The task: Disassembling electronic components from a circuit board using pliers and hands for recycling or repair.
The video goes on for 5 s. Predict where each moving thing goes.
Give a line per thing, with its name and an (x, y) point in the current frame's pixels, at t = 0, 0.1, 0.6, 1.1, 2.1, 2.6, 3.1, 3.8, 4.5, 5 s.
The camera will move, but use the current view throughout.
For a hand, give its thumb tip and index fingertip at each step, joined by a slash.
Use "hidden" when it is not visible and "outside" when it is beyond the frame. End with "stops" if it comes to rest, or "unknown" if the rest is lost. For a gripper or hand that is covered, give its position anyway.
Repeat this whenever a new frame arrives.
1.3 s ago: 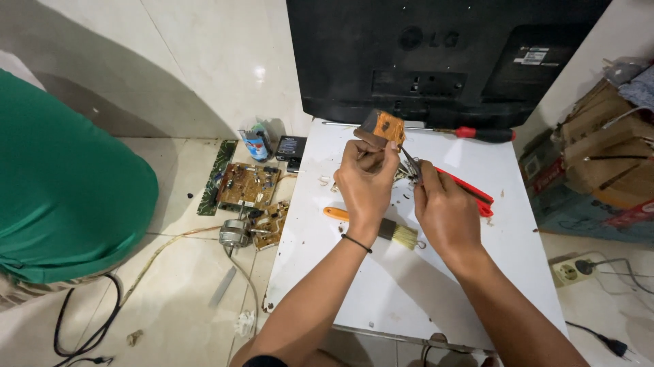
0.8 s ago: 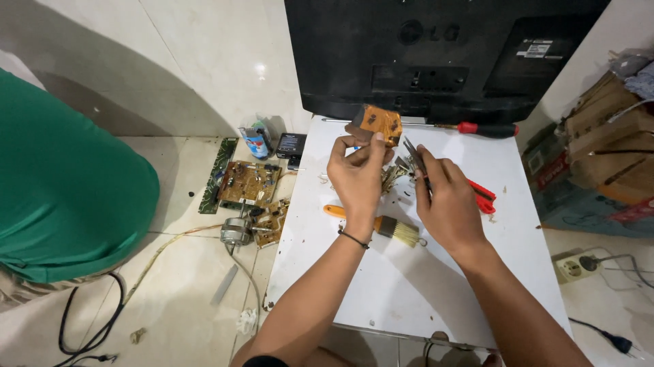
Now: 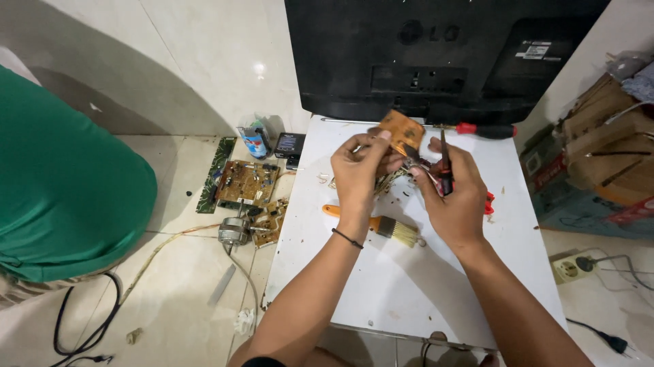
circuit board strip with orange flex ribbon: (401, 134) (410, 137) (414, 152) (410, 146) (387, 146) (391, 149) (388, 151) (384, 150) (370, 166) (375, 166)
needle-nose pliers with red and black handles: (445, 165) (446, 166) (454, 161) (449, 166) (428, 163) (423, 167) (420, 170) (419, 183) (404, 177) (403, 177)
left hand: (386, 134)/(382, 143) (395, 137)/(391, 144) (417, 154)/(409, 133) (408, 149)/(407, 131) (388, 144)/(387, 133) (388, 145)/(391, 135) (381, 143)/(389, 138) (396, 158)/(391, 137) (363, 135)/(362, 148) (368, 134)/(361, 150)
right hand: (413, 166)/(432, 143) (417, 165)/(432, 148) (440, 158)/(441, 155) (429, 167)/(439, 151) (437, 177)/(430, 144) (428, 183)/(422, 154) (426, 177)/(429, 172) (406, 199)/(401, 192) (397, 190)/(407, 178) (401, 194)/(413, 179)

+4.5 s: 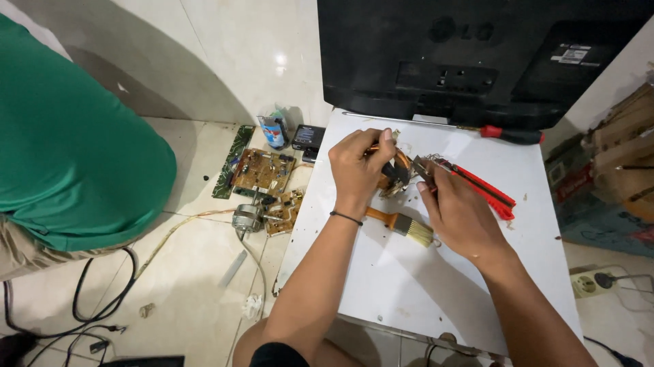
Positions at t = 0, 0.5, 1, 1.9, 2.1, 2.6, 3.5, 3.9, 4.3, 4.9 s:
needle-nose pliers with red and black handles: (426, 174) (424, 174) (426, 176) (421, 183) (426, 177) (424, 173) (425, 184) (424, 190) (437, 182) (433, 180)
left hand: (390, 128)/(387, 142) (395, 128)/(385, 143) (388, 127)/(383, 144) (382, 126)/(392, 150) (384, 125)/(388, 147) (385, 124)/(382, 144) (383, 124)/(382, 150) (383, 123)/(387, 156) (366, 125)/(386, 146) (363, 124)/(385, 138)
right hand: (418, 187)/(429, 176) (421, 192)/(434, 177) (416, 187)/(432, 187) (411, 198)/(418, 208) (421, 190)/(434, 185) (427, 188)/(437, 178) (419, 192)/(431, 202) (410, 195)/(416, 224) (424, 184)/(433, 225) (428, 188)/(414, 189)

